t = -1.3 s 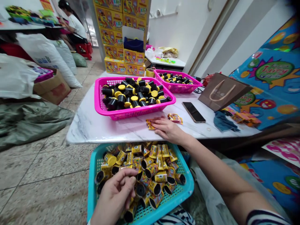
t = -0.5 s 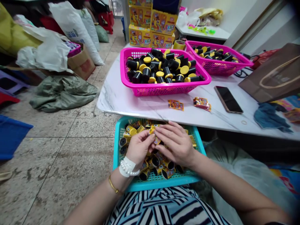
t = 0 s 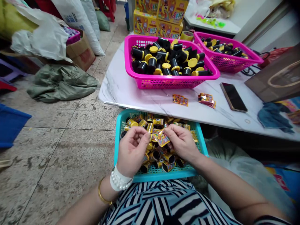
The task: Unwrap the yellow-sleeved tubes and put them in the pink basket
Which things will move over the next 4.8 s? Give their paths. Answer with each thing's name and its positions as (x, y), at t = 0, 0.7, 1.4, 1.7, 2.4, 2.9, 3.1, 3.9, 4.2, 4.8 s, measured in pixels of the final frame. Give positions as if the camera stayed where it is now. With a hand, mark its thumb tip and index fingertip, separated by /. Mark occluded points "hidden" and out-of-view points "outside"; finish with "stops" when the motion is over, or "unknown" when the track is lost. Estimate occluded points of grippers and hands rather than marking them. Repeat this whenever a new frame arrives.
yellow printed sleeve: (161, 138) (160, 140) (144, 143) (143, 150) (147, 136) (153, 133) (153, 133) (155, 137) (153, 142) (158, 142)
black tube with yellow cap: hidden hidden hidden hidden (203, 66) (165, 130) (164, 129) (162, 137) (155, 142) (160, 142)
left hand: (152, 135)/(150, 136) (154, 141)/(157, 141) unknown
right hand: (163, 129)/(168, 140) (165, 132)/(168, 143) (148, 151)/(152, 157) (198, 70)/(192, 69) (209, 63)/(197, 75) (167, 132)/(168, 126) (166, 134)/(168, 127) (164, 145)/(165, 133) (162, 148)/(160, 136) (167, 150)/(165, 137)

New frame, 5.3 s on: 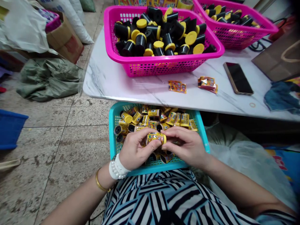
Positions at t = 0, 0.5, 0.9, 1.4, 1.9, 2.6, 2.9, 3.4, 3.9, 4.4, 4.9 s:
yellow printed sleeve: (155, 139) (155, 137) (159, 138) (152, 136) (157, 139) (148, 136) (157, 137) (147, 134) (150, 137) (149, 140) (150, 140)
black tube with yellow cap: (157, 139) (157, 137) (160, 138) (154, 136) (158, 139) (150, 136) (158, 137) (148, 134) (152, 137) (150, 141) (151, 141)
left hand: (162, 142)/(163, 136) (163, 148)/(160, 125) (156, 145)/(165, 134) (155, 142)/(159, 133) (157, 148)/(164, 136) (152, 138)/(153, 131) (153, 144)/(162, 134) (151, 136)/(149, 133) (149, 128)/(151, 139) (150, 134)/(150, 136) (152, 126)/(152, 144)
right hand: (162, 147)/(161, 136) (163, 139)/(159, 134) (162, 140)/(159, 137) (159, 146)/(157, 134) (160, 139)/(157, 139) (155, 142)/(155, 134) (159, 136)/(156, 136) (154, 142)/(152, 130) (153, 144)/(152, 134) (153, 145)/(152, 138) (155, 145)/(154, 140)

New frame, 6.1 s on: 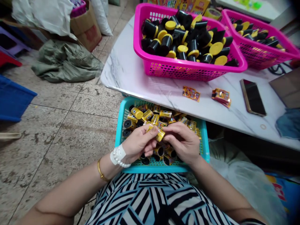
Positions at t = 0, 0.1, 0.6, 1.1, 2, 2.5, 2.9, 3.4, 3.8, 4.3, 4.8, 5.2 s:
yellow printed sleeve: (157, 133) (158, 130) (159, 132) (157, 132) (159, 132) (161, 137) (164, 143) (173, 150) stops
black tube with yellow cap: (158, 134) (159, 132) (158, 133) (158, 133) (161, 133) (156, 140) (154, 143) (162, 152) stops
yellow printed sleeve: hidden hidden hidden hidden hidden (192, 91) (192, 91) (192, 91) (187, 90) (165, 109) (160, 131) (163, 131)
left hand: (162, 127)/(159, 136) (163, 127)/(162, 131) (162, 139)/(164, 128) (162, 136)/(165, 129) (167, 139)/(165, 131) (161, 142)/(163, 134) (163, 143)/(160, 139) (156, 143)/(158, 129) (162, 141)/(162, 137) (173, 109)/(174, 112) (163, 137)/(163, 106) (162, 132)/(160, 128)
right hand: (164, 138)/(163, 132) (163, 140)/(167, 127) (165, 138)/(164, 127) (162, 138)/(163, 129) (167, 137)/(164, 126) (165, 147)/(163, 134) (164, 149)/(161, 141) (206, 96)/(202, 89) (190, 89)/(188, 93) (167, 121)/(167, 124) (161, 124)/(162, 110) (160, 131)/(159, 117)

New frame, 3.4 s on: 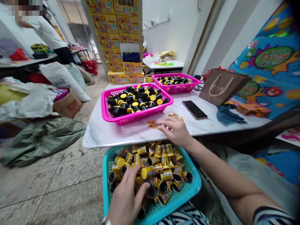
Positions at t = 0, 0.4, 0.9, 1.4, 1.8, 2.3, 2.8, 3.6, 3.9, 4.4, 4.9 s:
yellow printed sleeve: (153, 125) (152, 126) (138, 150) (141, 170) (143, 169) (142, 167) (142, 169) (140, 171) (137, 171) (137, 173) (136, 174)
left hand: (144, 184)/(142, 168) (147, 179)/(147, 175) (141, 148)/(144, 149) (146, 174)/(138, 147) (142, 170)/(140, 167) (129, 166)/(133, 172) (133, 171)/(136, 169) (135, 176)/(137, 178) (134, 177)/(134, 173) (132, 179)/(134, 178) (135, 179)/(134, 179)
right hand: (159, 129)/(156, 125) (154, 125)/(155, 127) (142, 158)/(143, 161) (139, 163)/(138, 151) (139, 170)/(137, 157) (143, 160)/(150, 169) (143, 163)/(148, 172) (142, 166)/(148, 177) (139, 174)/(146, 183) (141, 169)/(147, 179) (137, 176)/(144, 184)

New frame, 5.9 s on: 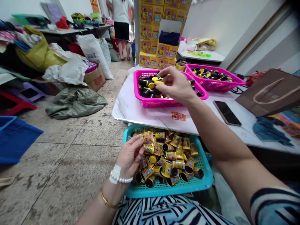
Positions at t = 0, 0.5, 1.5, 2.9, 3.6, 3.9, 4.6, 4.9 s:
yellow printed sleeve: (147, 137) (159, 134) (155, 141) (158, 144) (158, 140) (157, 140) (163, 145) (160, 145)
black tube with yellow cap: (158, 88) (169, 131) (157, 141) (160, 145) (160, 140) (158, 140) (164, 146) (161, 146)
left hand: (146, 138)/(142, 138) (158, 133)/(157, 135) (165, 143)/(164, 137) (159, 140)/(157, 149) (160, 144)/(163, 137) (156, 142)/(156, 138) (164, 141)/(162, 148) (162, 143)/(158, 143)
right hand: (157, 88)/(155, 81) (171, 131)/(170, 126) (162, 146)/(159, 137) (162, 151)/(160, 139) (163, 144)/(163, 139) (161, 145)/(161, 138) (167, 149)/(165, 143) (172, 132)/(169, 123)

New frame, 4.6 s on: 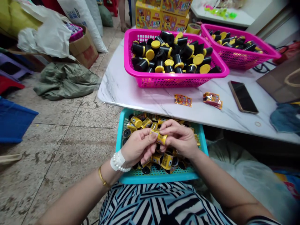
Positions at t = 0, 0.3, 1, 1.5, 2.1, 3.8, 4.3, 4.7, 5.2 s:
yellow printed sleeve: (180, 99) (180, 99) (161, 118) (161, 121) (155, 117) (152, 122) (135, 113) (142, 106) (146, 107)
yellow printed sleeve: hidden hidden hidden (166, 135) (175, 101) (174, 104) (174, 104) hidden hidden
black tube with yellow cap: hidden hidden hidden hidden hidden hidden (176, 52) (161, 108) (158, 110)
left hand: (160, 134)/(158, 140) (158, 133)/(153, 131) (162, 115)/(159, 120) (155, 123)/(154, 125) (152, 116)/(150, 120) (155, 121)/(151, 123) (129, 94)/(132, 98) (144, 100)/(144, 105) (148, 100)/(145, 110)
right hand: (164, 143)/(161, 135) (172, 121)/(169, 109) (163, 128)/(164, 117) (166, 120)/(173, 133) (164, 109)/(163, 107) (163, 61)/(174, 70) (171, 57)/(172, 53) (160, 115)/(153, 95) (158, 113)/(150, 105)

